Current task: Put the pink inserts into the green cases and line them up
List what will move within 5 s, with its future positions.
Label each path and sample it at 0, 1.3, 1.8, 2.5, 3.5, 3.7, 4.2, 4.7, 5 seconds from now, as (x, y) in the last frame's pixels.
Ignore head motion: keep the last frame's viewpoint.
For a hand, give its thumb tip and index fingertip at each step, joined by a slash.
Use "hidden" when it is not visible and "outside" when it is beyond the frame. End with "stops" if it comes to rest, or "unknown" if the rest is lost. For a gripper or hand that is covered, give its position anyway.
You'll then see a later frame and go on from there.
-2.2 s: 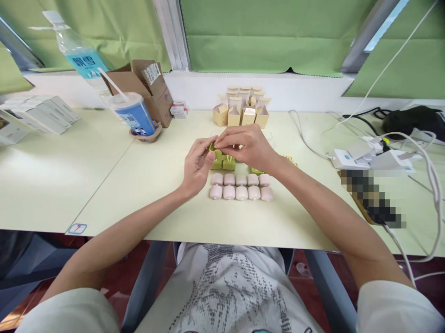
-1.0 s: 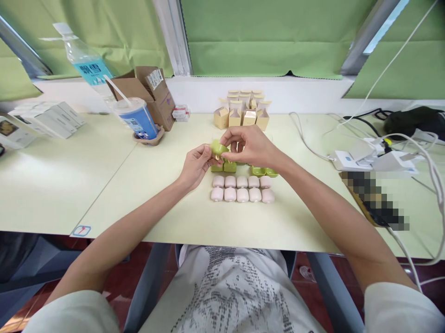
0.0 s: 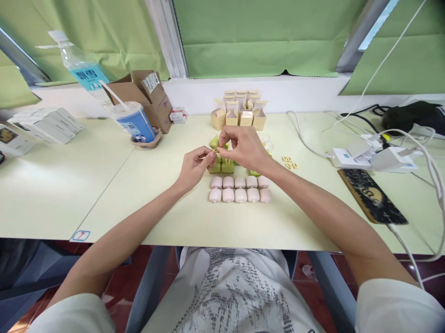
green plastic case: (218, 142) (242, 158) (241, 166) stops
small yellow loop clip: (215, 151) (243, 150) hidden hidden (242, 161) stops
left hand: (219, 152)/(216, 162) (209, 148)/(211, 156) (212, 160)/(210, 155) (212, 161)/(210, 155) (208, 157)/(208, 153) (205, 154)/(205, 150) (201, 151)/(201, 148) stops
right hand: (221, 150)/(224, 149) (249, 161)/(238, 156) (246, 168)/(238, 163) (246, 167)/(239, 163) (252, 153)/(250, 154) (271, 140)/(269, 141) (282, 162)/(285, 151) (272, 158)/(266, 158) (254, 158)/(252, 158)

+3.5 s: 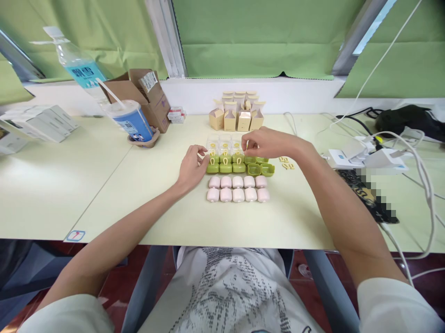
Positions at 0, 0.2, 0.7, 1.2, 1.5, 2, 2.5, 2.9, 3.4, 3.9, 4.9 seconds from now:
green plastic case: (250, 159) (250, 159) (250, 159) (250, 159) (250, 159) (250, 158) (250, 158) (239, 157) (203, 149) (216, 158) (229, 179)
left hand: (206, 157)/(206, 153) (202, 154)/(202, 150) (198, 151)/(198, 148) (197, 149)/(198, 147) (197, 150)/(198, 148) (198, 149)/(199, 147) (198, 149)/(200, 148) (224, 170)/(216, 146) (212, 153)/(199, 153) (211, 154)/(211, 145) (231, 187)/(237, 171)
right hand: (249, 153)/(247, 154) (268, 141)/(266, 141) (279, 162)/(282, 151) (269, 158)/(262, 158) (251, 158)/(249, 158) (248, 158)/(243, 157) (253, 154)/(249, 155) (245, 156)/(244, 149) (293, 163)/(288, 159) (292, 169)/(290, 165) (234, 180)/(230, 183)

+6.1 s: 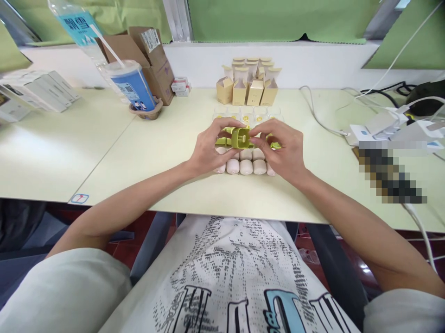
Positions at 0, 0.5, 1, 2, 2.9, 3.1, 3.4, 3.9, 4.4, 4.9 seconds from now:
green plastic case: (241, 138) (245, 145) (251, 143) (244, 154) (237, 152) (241, 145) (268, 118) (261, 131) stops
small yellow loop clip: (244, 138) (246, 146) (244, 145) (239, 144) (239, 136) (239, 134) (266, 111) (263, 116) (261, 120) (259, 124)
left hand: (245, 152)/(241, 127) (243, 151)/(246, 132) (247, 154)/(246, 132) (245, 136)/(234, 144) (242, 134)/(230, 144) (235, 128)/(229, 136) (207, 118)/(205, 116) (213, 128)/(210, 123) stops
right hand: (247, 138)/(247, 135) (244, 149)/(242, 138) (245, 145)/(244, 139) (250, 156)/(241, 152) (240, 160)/(231, 149) (241, 150)/(243, 141) (267, 122)/(268, 113) (259, 131)/(256, 129) (261, 133)/(257, 131) (264, 131)/(259, 128)

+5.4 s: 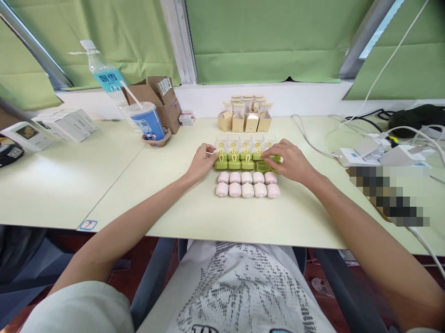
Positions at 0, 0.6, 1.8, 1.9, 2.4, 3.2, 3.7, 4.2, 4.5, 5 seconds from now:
green plastic case: (263, 166) (262, 165) (225, 151) (225, 152) (238, 162) (241, 174) (243, 172) (243, 171) (243, 169) (242, 167)
small yellow loop clip: hidden hidden (292, 157) (291, 154) (251, 157) hidden hidden hidden hidden hidden
left hand: (215, 154)/(214, 151) (214, 153)/(214, 150) (230, 158)/(224, 145) (230, 160)/(226, 145) (240, 173)/(238, 154) (246, 183)/(249, 166) (244, 182)/(250, 161) (246, 181)/(249, 160) (246, 181)/(246, 159) (245, 181)/(242, 157)
right hand: (267, 158)/(260, 159) (266, 156)/(261, 168) (298, 164)/(296, 165) (295, 155)/(293, 155) (252, 164)/(247, 161) (245, 175)/(244, 181) (245, 173)/(243, 179) (250, 168)/(245, 173) (248, 169)/(241, 172) (250, 168)/(245, 169)

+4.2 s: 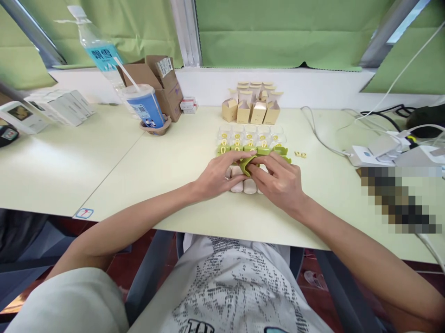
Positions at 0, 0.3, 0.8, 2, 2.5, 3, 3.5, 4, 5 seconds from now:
green plastic case: (247, 166) (247, 164) (246, 161) (246, 162) (246, 166) (247, 163) (249, 169) (249, 157) (249, 157)
left hand: (249, 177)/(254, 155) (249, 177)/(251, 153) (248, 177)/(247, 151) (249, 175)/(250, 153) (251, 180)/(249, 153) (248, 174)/(250, 154) (252, 182)/(253, 158) (248, 168)/(252, 147) (246, 155)/(246, 150)
right hand: (255, 163)/(248, 169) (252, 164)/(245, 167) (255, 163)/(249, 164) (252, 164)/(246, 163) (250, 165)/(246, 166) (251, 164)/(247, 165) (248, 166)/(246, 169) (253, 162)/(247, 161) (248, 164)/(246, 146)

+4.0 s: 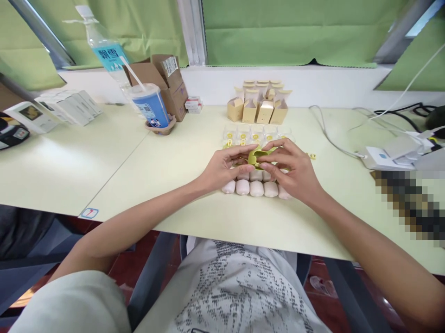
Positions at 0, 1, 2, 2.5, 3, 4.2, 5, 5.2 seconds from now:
green plastic case: (257, 158) (256, 159) (259, 157) (291, 139) (280, 153) (272, 160) stops
small yellow loop clip: (253, 159) (252, 156) (250, 157) (266, 150) (281, 144) (273, 153) stops
left hand: (255, 170)/(260, 147) (254, 156)/(253, 151) (253, 158)/(244, 153) (232, 144)/(231, 140) (225, 150)/(223, 142) stops
right hand: (261, 164)/(254, 163) (256, 166)/(254, 147) (264, 160)/(255, 148) (283, 147)/(299, 138) (278, 157)/(283, 150) (276, 162)/(271, 156) (293, 147)/(286, 146) (300, 148)/(291, 145)

